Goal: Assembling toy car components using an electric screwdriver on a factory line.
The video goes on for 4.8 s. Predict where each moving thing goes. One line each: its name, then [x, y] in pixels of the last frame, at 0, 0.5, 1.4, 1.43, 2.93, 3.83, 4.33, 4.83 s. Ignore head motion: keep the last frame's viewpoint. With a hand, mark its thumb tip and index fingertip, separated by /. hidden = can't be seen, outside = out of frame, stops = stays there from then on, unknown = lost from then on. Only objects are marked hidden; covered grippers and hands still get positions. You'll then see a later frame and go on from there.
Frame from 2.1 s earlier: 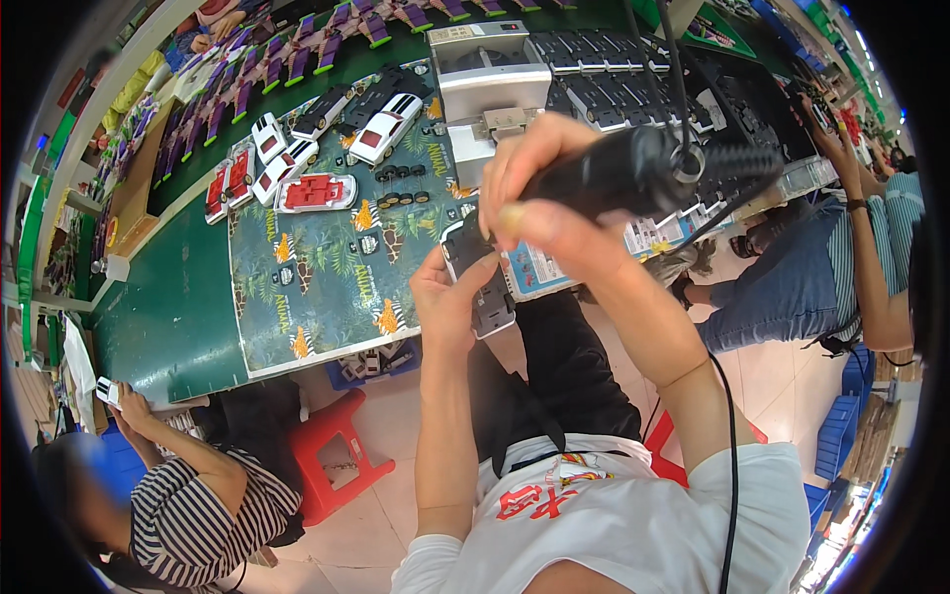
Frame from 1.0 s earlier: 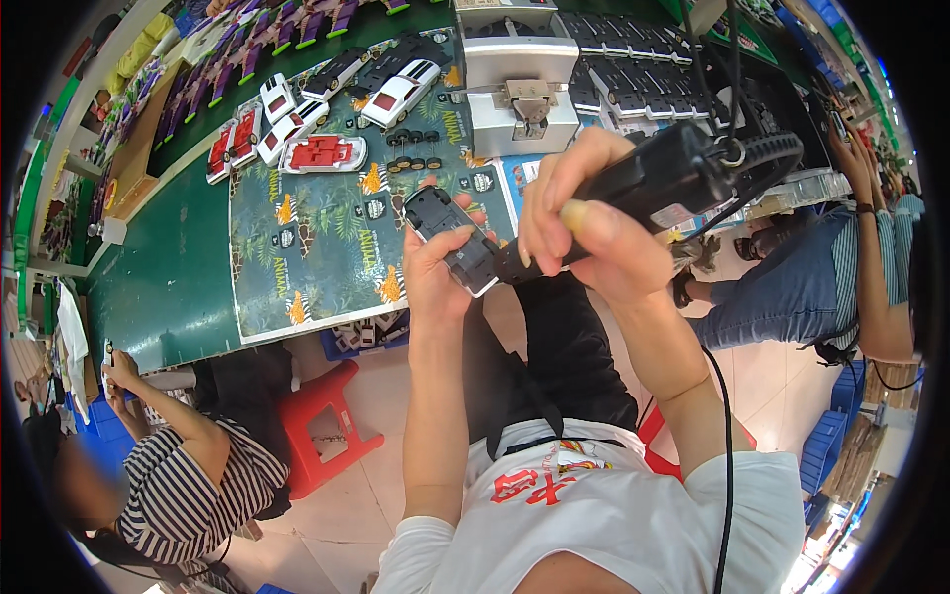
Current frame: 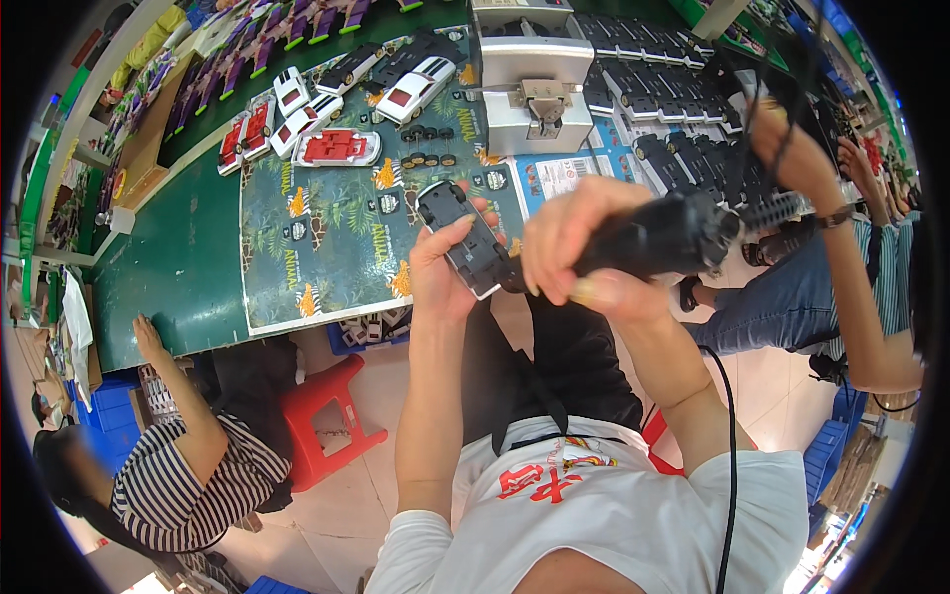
black electric screwdriver: [631, 245] [669, 254] [789, 267] [793, 265] [636, 34] [623, 125] [610, 157] [662, 120]
white toy car with black underside: [466, 239] [272, 259] hidden hidden [109, 323] stops
white toy car with black underside: hidden hidden [628, 179] [629, 179] [491, 245] [499, 250] [498, 254] [490, 243]
left hand: [464, 220]/[461, 187] [343, 279]/[304, 205] [640, 177]/[600, 143] [641, 178]/[602, 146] [489, 217]/[492, 208] [506, 222]/[507, 205] [512, 230]/[508, 207] [488, 219]/[487, 199]
right hand: [580, 295]/[571, 250] [683, 278]/[652, 235] [760, 280]/[754, 259] [767, 276]/[759, 255] outside/[571, 32] [546, 115]/[557, 125] [503, 187]/[527, 161] [598, 108]/[592, 113]

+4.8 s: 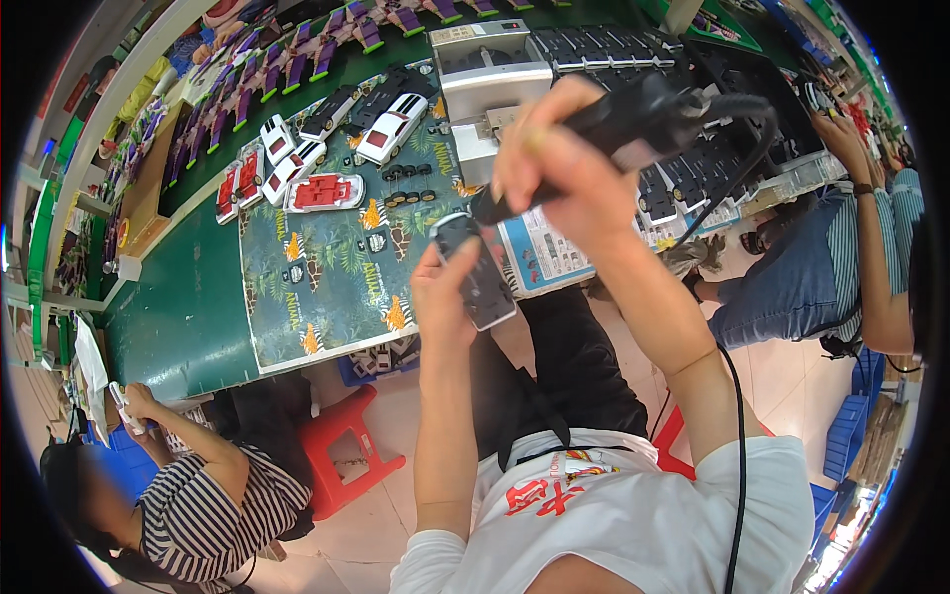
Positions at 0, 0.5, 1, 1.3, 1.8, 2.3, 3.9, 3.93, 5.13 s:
black electric screwdriver: [601, 140] [559, 52] [605, 214] [577, 237] [578, 238] [592, 269] [698, 101] [667, 86] [555, 162]
white toy car with black underside: [473, 270] [458, 262] [445, 266] [444, 267] [441, 268] [435, 272] hidden hidden [130, 375]
white toy car with black underside: [656, 193] [656, 193] [656, 193] [656, 193] [656, 193] [656, 193] [501, 249] [489, 253] [486, 274]
left hand: [468, 248]/[466, 228] [467, 270]/[431, 216] [460, 249]/[431, 216] [449, 242]/[439, 221] [437, 240]/[439, 219] [423, 232]/[437, 215] [502, 231]/[494, 218] [484, 232]/[482, 224] [495, 246]/[485, 228]
right hand: [534, 142]/[534, 144] [479, 48]/[507, 77] [539, 238]/[542, 230] [499, 282]/[514, 264] [492, 294]/[511, 268] [534, 318]/[527, 274] [682, 89]/[661, 88] [623, 69]/[616, 80] [462, 200]/[488, 187]

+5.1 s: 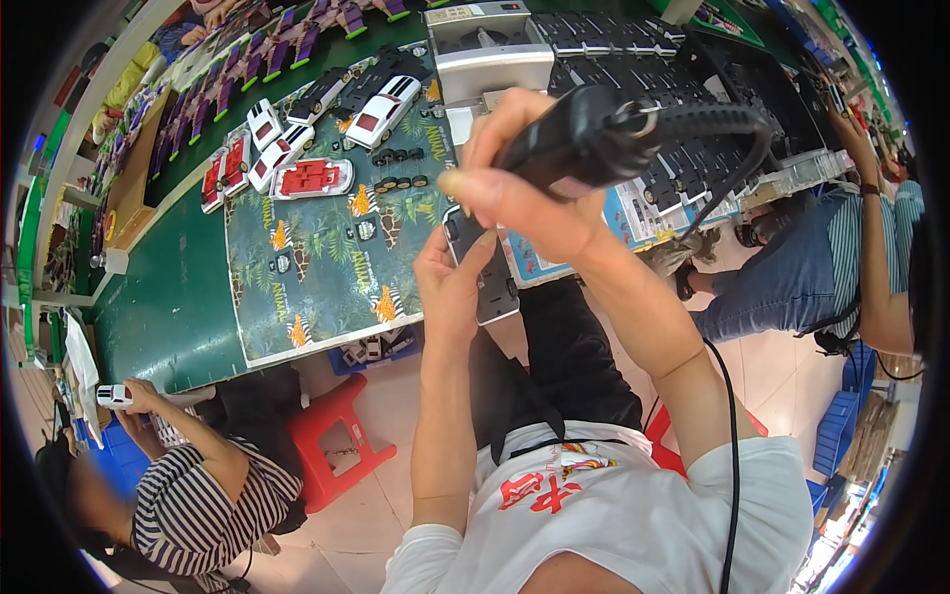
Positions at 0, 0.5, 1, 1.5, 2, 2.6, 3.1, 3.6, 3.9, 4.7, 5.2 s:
black electric screwdriver: [560, 148] [558, 161] [622, 124] [550, 34] [621, 198] [574, 210] [589, 213] [641, 253] [660, 243] [774, 279] [638, 63]
white toy car with black underside: [481, 264] [472, 266] [489, 259] [463, 250] [441, 263] [430, 262] [432, 256] [334, 274] [193, 294] [120, 398] [120, 398]
white toy car with black underside: [630, 159] [630, 159] [630, 159] [630, 159] [630, 159] [630, 159] [630, 159] [630, 159] [630, 159] [666, 169] [508, 258]
left hand: [490, 235]/[479, 216] [485, 243]/[480, 226] [472, 234]/[463, 215] [458, 251]/[432, 209] [462, 241]/[429, 203] [444, 230]/[442, 210] [434, 226]/[437, 203] [407, 300]/[372, 226] [287, 304]/[243, 263] [646, 186]/[609, 152] [468, 225]/[466, 221]
right hand: [459, 187]/[487, 173] [450, 208]/[486, 186] [538, 124]/[543, 133] [471, 13]/[493, 47] [559, 214]/[544, 203] [490, 275]/[510, 242] [509, 270]/[518, 244] [670, 294]/[613, 243] [661, 281]/[619, 236] [763, 331]/[747, 281] [563, 34]/[569, 53]

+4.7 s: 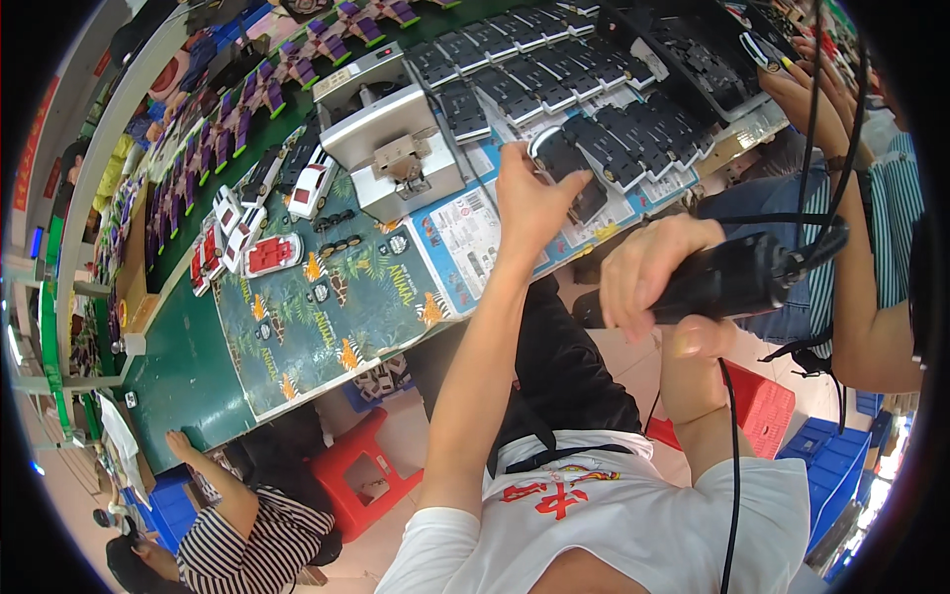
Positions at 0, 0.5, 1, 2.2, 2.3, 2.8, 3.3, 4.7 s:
black electric screwdriver: [698, 285] [449, 92] [364, 90] [382, 217] [386, 220] [429, 157] [414, 90] [367, 114]
white toy car with black underside: [568, 174] [368, 327] [335, 333] [333, 346] [334, 349] [315, 346] [315, 335] [304, 346]
left hand: [587, 185]/[543, 158] [403, 269]/[406, 264] [419, 269]/[418, 260] [423, 284]/[422, 266] [422, 284]/[422, 266] [397, 290]/[395, 259] [416, 305]/[379, 252] [410, 296]/[384, 253]
right hand: [682, 355]/[663, 292] [362, 102]/[387, 111] [305, 108]/[344, 126] [317, 301]/[340, 267] [319, 303]/[341, 266] [348, 204]/[361, 190] [338, 90]/[369, 95] [302, 131]/[348, 151]

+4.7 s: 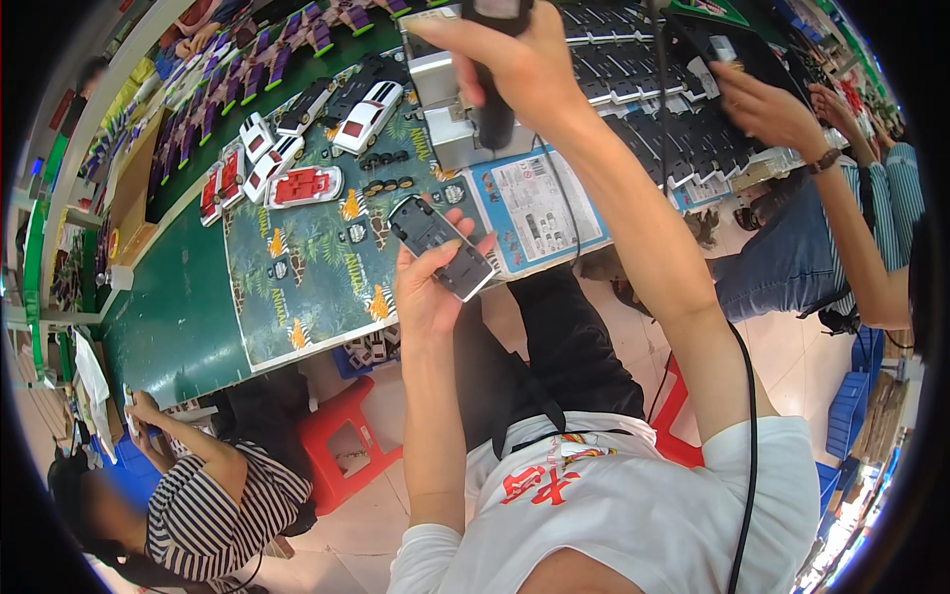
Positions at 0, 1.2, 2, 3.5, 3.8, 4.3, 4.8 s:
black electric screwdriver: [496, 45] [555, 200] [683, 197] [766, 221] [784, 221] [801, 218] [791, 212]
white toy car with black underside: [441, 248] [421, 258] [248, 347] [89, 459] stops
left hand: [452, 252]/[426, 205] [447, 241]/[435, 211] [356, 312]/[315, 260] [531, 180]/[522, 179] [493, 107]/[488, 108] [587, 154]/[555, 130] [593, 177]/[560, 154]
right hand: [424, 40]/[459, 76] [475, 274]/[496, 244] [653, 224]/[638, 207] [747, 235]/[729, 219] [779, 227]/[759, 210] [799, 230]/[777, 212] [788, 216]/[762, 204]

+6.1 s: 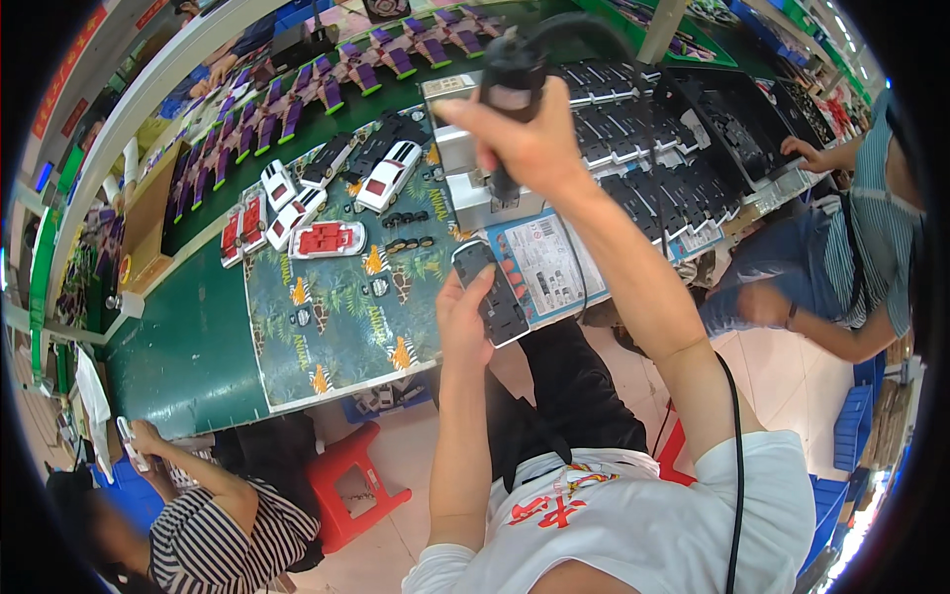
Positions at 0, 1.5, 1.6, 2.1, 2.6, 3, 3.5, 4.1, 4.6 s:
black electric screwdriver: [509, 107] [556, 233] [569, 228] [568, 121] [545, 136] [596, 260] [540, 298] [561, 272] [585, 281]
white toy car with black underside: [490, 293] [517, 324] [513, 321] [473, 298] [471, 304] [467, 304] [441, 312] [456, 305] [325, 339]
left hand: [487, 270]/[491, 262] [509, 288]/[505, 275] [497, 286]/[493, 270] [481, 303]/[449, 252] [484, 303]/[448, 250] [478, 300]/[451, 251] [473, 300]/[458, 266] [484, 261]/[476, 250] [389, 347]/[348, 293]
right hand: [449, 117]/[479, 133] [489, 276]/[512, 259] [510, 262]/[528, 244] [503, 124]/[520, 131] [484, 135]/[511, 167] [540, 289]/[545, 276] [505, 345]/[519, 320] [583, 262]/[568, 250] [599, 283]/[582, 257]

